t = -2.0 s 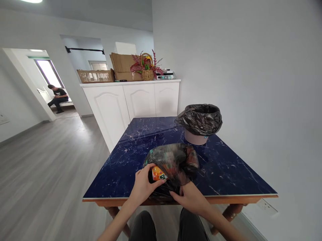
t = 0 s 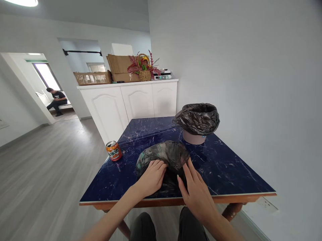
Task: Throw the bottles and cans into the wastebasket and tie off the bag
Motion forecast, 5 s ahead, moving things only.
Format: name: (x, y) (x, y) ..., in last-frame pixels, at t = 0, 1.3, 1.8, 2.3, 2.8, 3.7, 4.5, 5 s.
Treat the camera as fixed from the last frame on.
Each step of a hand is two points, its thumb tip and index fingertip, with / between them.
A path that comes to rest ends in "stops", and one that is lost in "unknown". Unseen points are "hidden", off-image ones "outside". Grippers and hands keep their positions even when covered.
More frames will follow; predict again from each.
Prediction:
loose black plastic bag: (164, 161) (174, 165) (171, 170) (169, 175) (169, 175) (169, 176) (167, 169) (167, 172)
orange soda can: hidden hidden (145, 142) (118, 159) (107, 158) (111, 159) stops
right hand: (179, 178)/(180, 160) (201, 154)/(201, 158) (197, 157)/(197, 160) (190, 164)/(193, 167) (190, 165)/(193, 168) (190, 165)/(192, 167) (191, 166)/(192, 167) (193, 167)/(193, 168)

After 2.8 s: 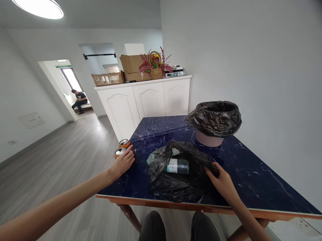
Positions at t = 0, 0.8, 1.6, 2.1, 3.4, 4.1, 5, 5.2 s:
loose black plastic bag: (180, 177) (180, 178) (178, 170) (179, 173) (175, 174) (175, 174) (170, 176) (171, 173)
clear plastic bottle with teal cap: (175, 166) (175, 166) (175, 166) hidden (102, 170) (108, 165) stops
left hand: (130, 161)/(134, 163) (135, 163)/(147, 159) (156, 173)/(153, 170) (156, 176)/(153, 176) (98, 154)/(95, 152) (107, 148)/(102, 145) (150, 167)/(152, 163) (150, 160)/(152, 158)
right hand: (204, 167)/(207, 171) (205, 168)/(206, 169) (206, 169)/(207, 170) (207, 170)/(207, 171) (208, 171)/(207, 170) (206, 171)/(208, 166) (175, 150)/(171, 146) (175, 154)/(174, 147)

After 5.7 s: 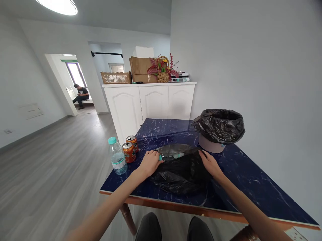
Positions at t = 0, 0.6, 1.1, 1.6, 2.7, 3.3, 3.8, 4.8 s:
loose black plastic bag: (180, 170) (186, 173) (185, 173) (186, 173) (191, 193) (185, 203) (183, 201) (193, 190)
clear plastic bottle with teal cap: (171, 157) (148, 141) (140, 145) (140, 141) stops
left hand: (163, 160)/(161, 158) (147, 124)/(141, 123) (142, 130)/(137, 130) (147, 131)/(142, 125) (147, 157)/(151, 153) (171, 171)/(167, 172) (175, 191)/(177, 172) (197, 179)/(195, 163)
right hand: (200, 151)/(195, 150) (219, 161)/(214, 161) (218, 162)/(213, 161) (220, 168)/(218, 162) outside/(199, 217) (206, 188)/(200, 179) (202, 172)/(198, 170) (211, 172)/(207, 169)

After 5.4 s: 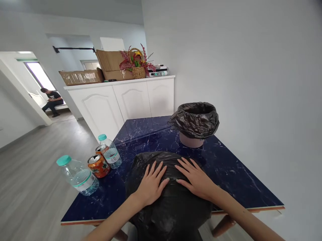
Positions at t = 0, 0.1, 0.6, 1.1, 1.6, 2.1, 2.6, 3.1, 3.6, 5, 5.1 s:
loose black plastic bag: (170, 194) (168, 195) (166, 192) (167, 184) (167, 173) (165, 172) (165, 174) (161, 181) (174, 176) (175, 185) (172, 184)
left hand: (167, 181)/(168, 165) (157, 176)/(158, 163) outside/(169, 214) (130, 200)/(141, 198) (149, 164)/(153, 152) (152, 175)/(155, 163) (131, 200)/(140, 185) (114, 234)/(124, 223) (169, 191)/(171, 173) (161, 186)/(161, 187) (160, 182)/(159, 172)
right hand: (179, 180)/(174, 166) (180, 180)/(176, 166) (181, 175)/(180, 163) (199, 219)/(188, 187) (186, 164)/(183, 159) (178, 170)/(175, 160) (151, 193)/(149, 175) (146, 183)/(145, 190) (189, 175)/(186, 176) (191, 182)/(187, 177) (183, 183)/(182, 168)

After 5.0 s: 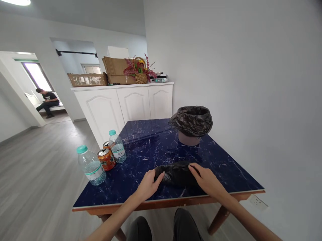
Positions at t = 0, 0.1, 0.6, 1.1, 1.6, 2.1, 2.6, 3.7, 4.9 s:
loose black plastic bag: (176, 174) (174, 173) (174, 172) (178, 172) (194, 159) (210, 160) (216, 158) (215, 161) (215, 161)
clear plastic bottle with teal cap: (92, 167) (92, 167) (92, 167) (92, 167) (92, 167) (92, 167) (92, 167) (92, 167) (89, 175)
pink wastebasket with black liner: (192, 125) (192, 125) (192, 125) (192, 125) (192, 125) (192, 125) (192, 125) (174, 140) (163, 153)
left hand: (164, 173)/(163, 176) (162, 171)/(162, 164) (160, 172)/(167, 162) (155, 166)/(156, 162) (154, 165)/(156, 165) (156, 165)/(158, 168) (156, 166)/(160, 172) (136, 176)/(141, 185) (82, 160)/(80, 151)
right hand: (189, 169)/(186, 167) (183, 170)/(182, 158) (173, 173)/(170, 163) (170, 200)/(171, 178) (193, 173)/(192, 163) (202, 162)/(204, 152) (204, 162)/(206, 154) (175, 133)/(175, 132) (192, 169)/(190, 172)

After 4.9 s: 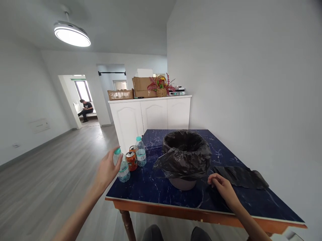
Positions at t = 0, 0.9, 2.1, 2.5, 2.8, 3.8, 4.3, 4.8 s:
orange soda can: (131, 161) (131, 161) (131, 161) (131, 161) (131, 161) (131, 161) (133, 166) (134, 168)
clear plastic bottle with teal cap: (122, 167) (178, 137) hidden hidden hidden hidden hidden hidden
clear plastic bottle with teal cap: (141, 153) (141, 153) (142, 152) (161, 116) (187, 141) (185, 148) stops
left hand: (122, 154)/(120, 147) (185, 128)/(182, 123) (146, 137)/(146, 135) (156, 108)/(155, 103) (192, 139)/(194, 134) (141, 151)/(134, 142) (140, 152)/(140, 146) (138, 164)/(134, 151)

